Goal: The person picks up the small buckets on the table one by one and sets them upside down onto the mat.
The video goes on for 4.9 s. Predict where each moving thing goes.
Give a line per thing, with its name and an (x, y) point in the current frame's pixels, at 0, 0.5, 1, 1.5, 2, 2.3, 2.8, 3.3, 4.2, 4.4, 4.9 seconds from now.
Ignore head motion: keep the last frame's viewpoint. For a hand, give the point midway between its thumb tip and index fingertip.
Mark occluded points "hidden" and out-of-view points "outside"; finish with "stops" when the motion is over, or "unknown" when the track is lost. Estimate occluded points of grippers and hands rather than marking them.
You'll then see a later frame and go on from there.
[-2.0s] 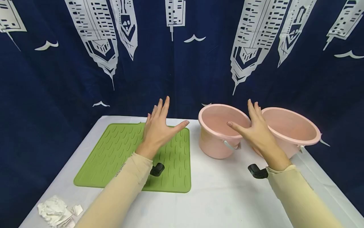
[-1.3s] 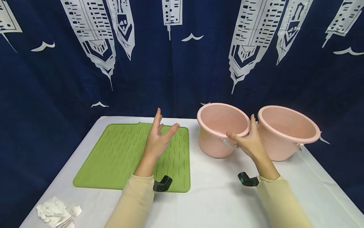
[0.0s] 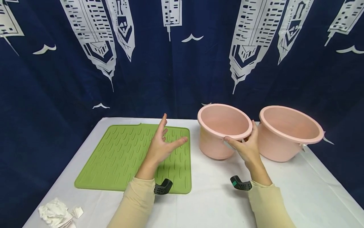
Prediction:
small pink plastic bucket: (224, 130) (220, 127) (213, 127) (205, 129) (200, 132) (198, 134) (198, 134) (197, 133) stops
left hand: (179, 125) (181, 126) (181, 126) (181, 127) (179, 129) (179, 132) stops
right hand: (244, 128) (243, 125) (236, 125) (228, 128) (225, 131) (223, 132) (223, 132) (223, 132) (225, 131) (225, 131) (223, 135)

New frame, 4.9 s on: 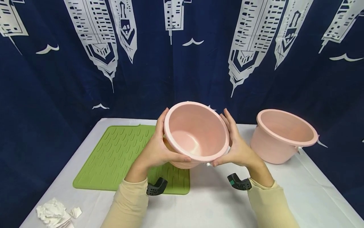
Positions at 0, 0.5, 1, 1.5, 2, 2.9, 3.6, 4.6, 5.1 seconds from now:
small pink plastic bucket: (195, 134) (195, 132) (200, 126) (200, 119) (199, 119) (189, 119) (190, 126) (194, 128) (191, 122)
left hand: (181, 133) (179, 130) (172, 123) (161, 126) (180, 129) (172, 124) (178, 125) (185, 128) (166, 120)
right hand: (222, 137) (222, 134) (229, 129) (229, 122) (231, 122) (232, 128) (224, 112) (209, 123) (210, 123)

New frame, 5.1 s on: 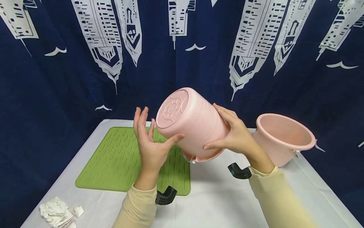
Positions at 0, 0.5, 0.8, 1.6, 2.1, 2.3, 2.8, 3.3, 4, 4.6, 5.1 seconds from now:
small pink plastic bucket: (193, 124) (188, 129) (187, 129) (185, 134) (181, 135) (182, 135) (167, 128) (133, 120) (122, 123) (125, 129) (123, 130)
left hand: (170, 121) (173, 124) (174, 124) (177, 128) (174, 126) (174, 127) (159, 120) (128, 114) (121, 117) (124, 122) (123, 123)
right hand: (212, 125) (209, 133) (210, 134) (202, 135) (197, 136) (197, 137) stops

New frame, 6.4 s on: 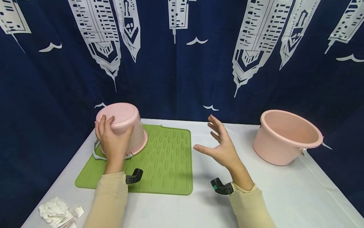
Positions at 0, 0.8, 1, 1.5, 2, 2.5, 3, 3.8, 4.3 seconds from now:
small pink plastic bucket: (286, 137) (286, 137) (286, 137) (286, 137) (286, 137) (286, 136) (277, 133) (257, 127) (240, 129)
left hand: (127, 121) (117, 122) (117, 122) (117, 122) (117, 122) (117, 122) (116, 119) (162, 121) (182, 130)
right hand: (207, 130) (272, 121) (288, 123) (310, 133) (307, 136) (308, 136) (299, 130) (281, 126) (263, 128)

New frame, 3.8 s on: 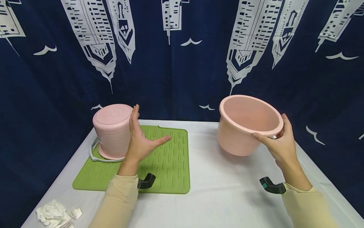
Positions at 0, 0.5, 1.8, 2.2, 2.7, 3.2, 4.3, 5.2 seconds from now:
small pink plastic bucket: (249, 124) (232, 126) (196, 130) (195, 131) (197, 130) (197, 129) (200, 123) (195, 125)
left hand: (158, 121) (177, 129) (182, 132) (181, 132) (184, 132) (185, 132) (176, 127) (177, 134)
right hand: (274, 124) (257, 126) (222, 137) (221, 137) (223, 136) (223, 138) (232, 133) (237, 131)

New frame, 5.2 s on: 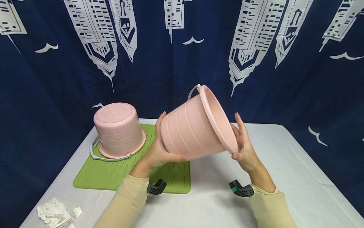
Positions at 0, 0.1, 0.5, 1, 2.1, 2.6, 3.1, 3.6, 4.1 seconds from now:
small pink plastic bucket: (197, 125) (196, 124) (195, 127) (203, 135) (206, 140) (204, 134) (201, 134) (198, 136) (200, 141)
left hand: (178, 134) (177, 132) (178, 131) (185, 135) (192, 137) (178, 126) (183, 129) (183, 130) (185, 134)
right hand: (239, 131) (240, 131) (241, 133) (237, 131) (215, 141) (222, 137) (220, 139) (220, 142) (220, 142)

